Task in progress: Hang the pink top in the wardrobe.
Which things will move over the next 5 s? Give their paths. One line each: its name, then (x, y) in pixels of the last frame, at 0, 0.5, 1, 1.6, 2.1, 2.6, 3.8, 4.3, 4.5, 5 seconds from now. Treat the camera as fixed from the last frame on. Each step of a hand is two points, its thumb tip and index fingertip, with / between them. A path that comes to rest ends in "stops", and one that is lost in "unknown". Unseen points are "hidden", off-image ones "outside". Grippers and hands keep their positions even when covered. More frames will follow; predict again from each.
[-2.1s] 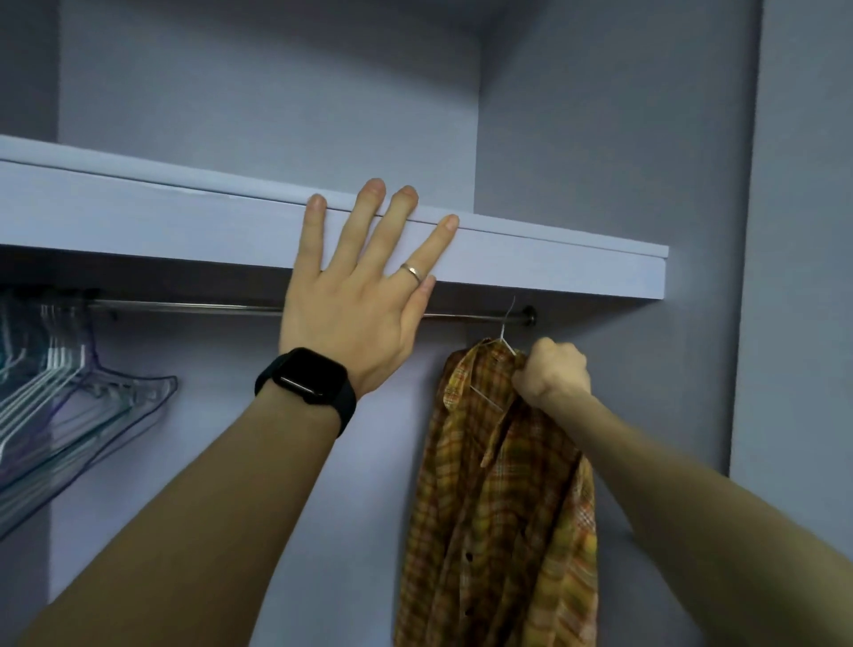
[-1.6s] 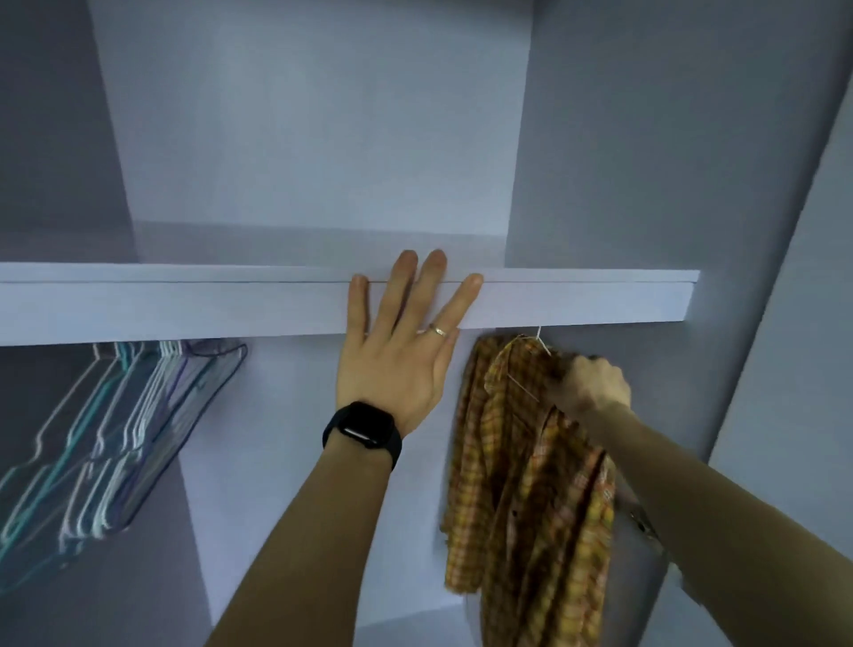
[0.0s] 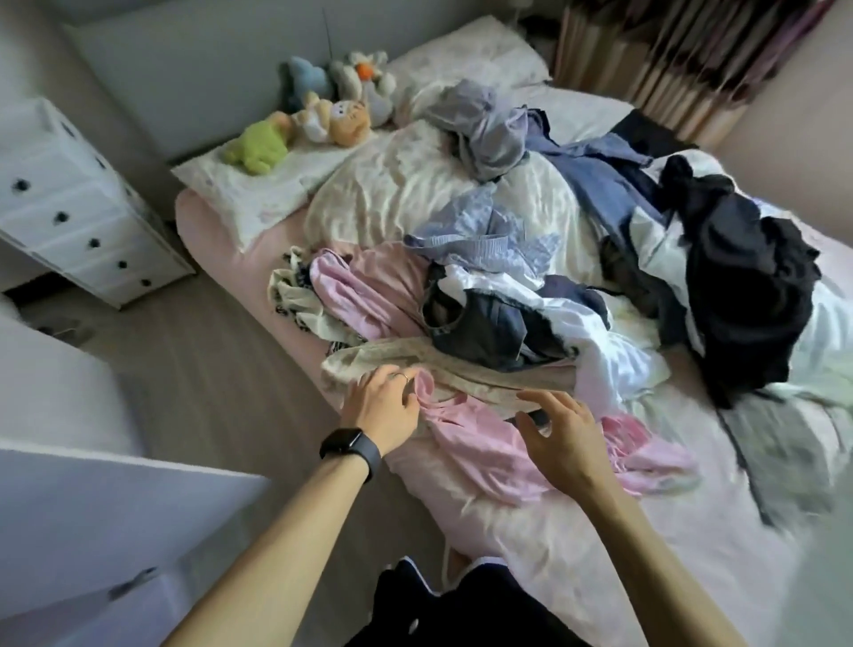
pink sleeveless top: (513, 454) (513, 454) (515, 418) (384, 300) (161, 228) (195, 355) outside outside outside outside
left hand: (409, 397)/(419, 372) (406, 412)/(402, 382) (403, 437)/(402, 410) (428, 310)/(436, 277) (251, 112)/(235, 135) outside outside outside outside outside
right hand: (516, 417)/(515, 397) (491, 412)/(499, 398) (470, 432)/(479, 429) (473, 324)/(465, 297) (304, 166)/(314, 117) (255, 292)/(258, 287) outside outside outside outside

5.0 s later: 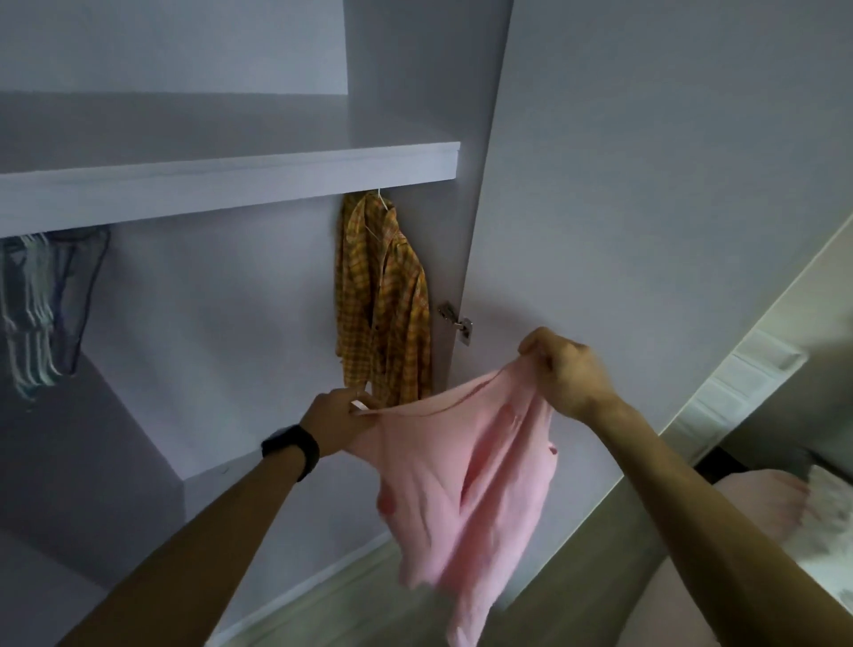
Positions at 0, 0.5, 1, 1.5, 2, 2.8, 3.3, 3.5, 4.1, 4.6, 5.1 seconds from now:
pink sleeveless top: (464, 480) (357, 495) (298, 522) (218, 556) (183, 540) outside outside outside (103, 582) (291, 642) outside
purple wire hanger: (83, 287) (83, 287) (83, 287) (83, 287) (83, 287) (68, 288) (74, 271) (85, 253) (197, 361) (230, 514) (214, 554)
left hand: (379, 410)/(379, 412) (264, 453)/(274, 428) (175, 454)/(168, 451) (171, 430)/(170, 409) (97, 411)/(92, 404) outside outside outside (36, 478)/(44, 489) (199, 566)/(212, 569) (238, 570)/(246, 548)
right hand: (546, 363)/(524, 350) (465, 375)/(463, 372) (356, 398)/(338, 395) (179, 420)/(168, 414) (127, 414)/(116, 410) (80, 334)/(93, 335) (74, 306)/(97, 310) (86, 286)/(106, 292) (271, 395)/(292, 421) (331, 530)/(344, 557) (324, 551)/(326, 575)

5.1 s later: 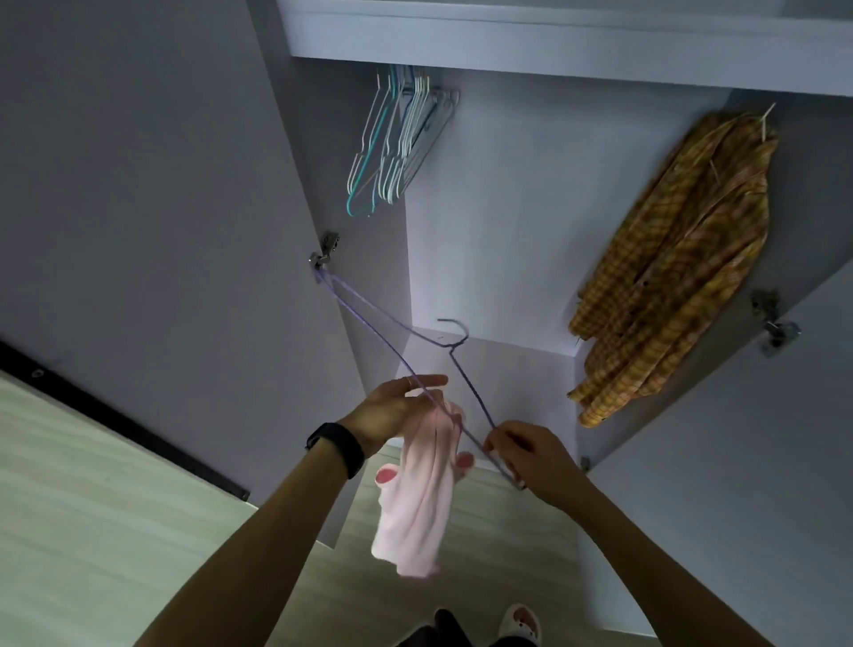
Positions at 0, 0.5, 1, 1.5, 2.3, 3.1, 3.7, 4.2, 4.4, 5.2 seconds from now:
pink sleeveless top: (420, 487) (393, 418) (406, 481) (414, 500) (436, 430) (422, 459) (419, 437) (438, 456) (440, 471) (421, 369)
purple wire hanger: (426, 374) (425, 360) (470, 400) (452, 430) (544, 426) (537, 428) (524, 419) (502, 411) (499, 407) (524, 192)
left hand: (435, 397)/(446, 387) (374, 357)/(383, 351) (403, 386)/(413, 388) (421, 387)/(421, 388) (371, 350)/(376, 332) (384, 361)/(386, 325) (407, 351)/(409, 314) (419, 366)/(432, 344) (407, 368)/(423, 367) (421, 204)/(422, 200)
right hand: (495, 435)/(487, 452) (505, 428)/(504, 432) (490, 335)/(480, 357) (415, 403)/(416, 393) (529, 401)/(526, 414) (540, 409)/(535, 406) (530, 399)/(525, 397) (501, 383)/(494, 383) (507, 377)/(499, 381) (465, 319)/(503, 320)

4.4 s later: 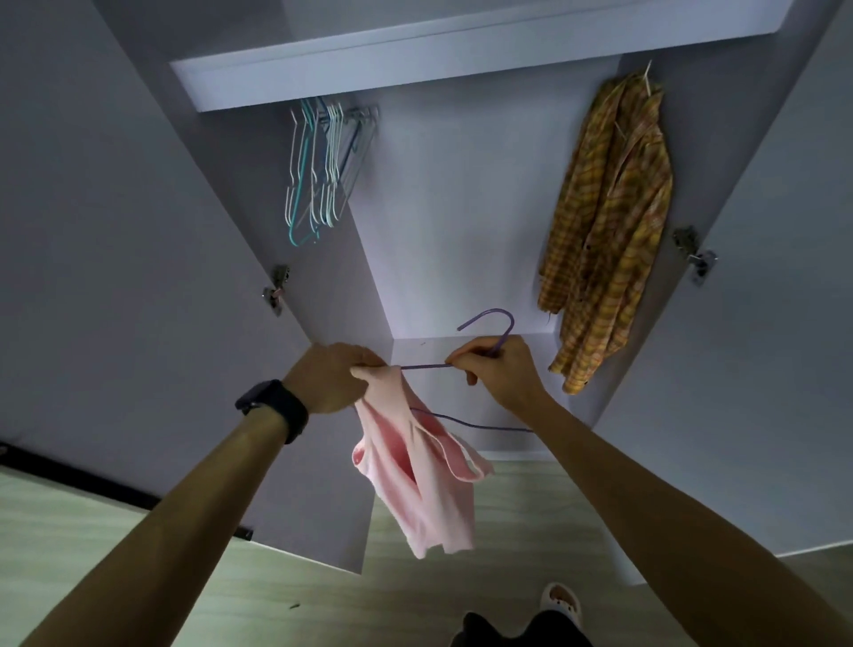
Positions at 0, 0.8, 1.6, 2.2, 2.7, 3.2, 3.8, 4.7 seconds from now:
pink sleeveless top: (417, 460) (379, 370) (379, 423) (414, 393) (378, 403) (429, 393) (508, 339) (541, 261)
purple wire hanger: (453, 387) (413, 189) (340, 291) (367, 288) (377, 294) (421, 272) (493, 225) (573, 152)
left hand: (366, 373)/(382, 368) (327, 219)/(330, 215) (246, 321)/(256, 319) (290, 317)/(293, 317) (373, 275)/(368, 293) (415, 249)/(415, 267) (423, 230)/(423, 198) (484, 91)/(474, 25)
right hand: (459, 359)/(451, 364) (415, 316)/(455, 309) (495, 276)/(481, 282) (470, 281)/(473, 275) (473, 305)/(482, 298) (498, 286)/(503, 286) (553, 256)/(555, 266) (597, 182)/(600, 190)

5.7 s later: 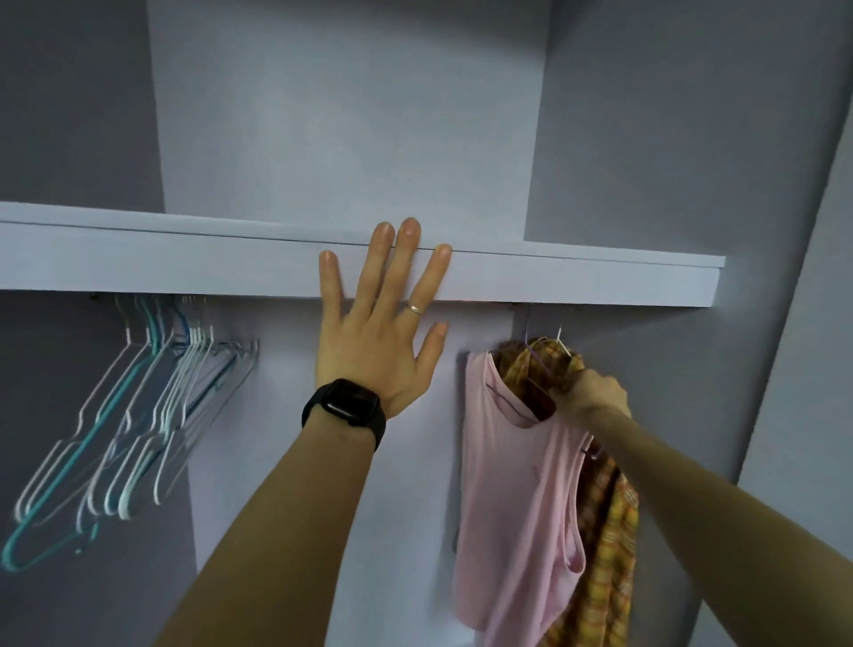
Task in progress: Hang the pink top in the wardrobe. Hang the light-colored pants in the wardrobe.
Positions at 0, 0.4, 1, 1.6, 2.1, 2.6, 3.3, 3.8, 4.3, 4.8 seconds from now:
pink sleeveless top: (517, 507) (545, 472) (631, 445) stops
purple wire hanger: (522, 374) (549, 366) (555, 375) stops
left hand: (440, 318)/(435, 244) (431, 339)/(426, 248) outside unknown
right hand: (552, 389)/(573, 382) (592, 407)/(594, 405) unknown

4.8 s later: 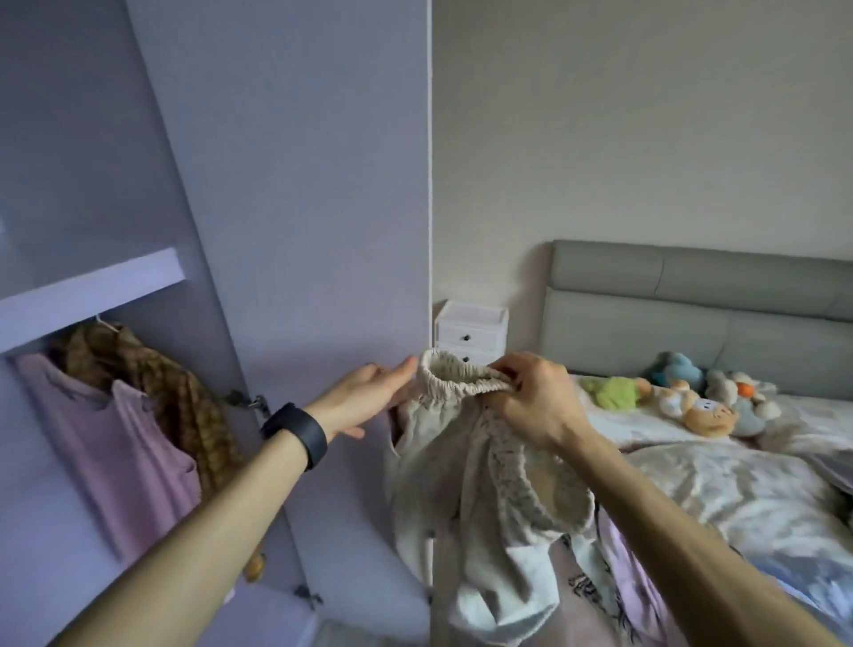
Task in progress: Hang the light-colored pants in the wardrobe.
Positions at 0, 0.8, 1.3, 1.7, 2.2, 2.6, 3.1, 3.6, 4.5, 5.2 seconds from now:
cream floral pants: (480, 487) (321, 535) (173, 628) outside outside outside outside outside outside outside
left hand: (418, 355)/(409, 384) (180, 472)/(209, 460) outside outside outside outside outside unknown
right hand: (492, 397)/(482, 381) (373, 458)/(386, 457) (195, 485)/(198, 478) (141, 467)/(150, 464) (68, 490)/(104, 490) (18, 540)/(66, 520) outside outside outside outside

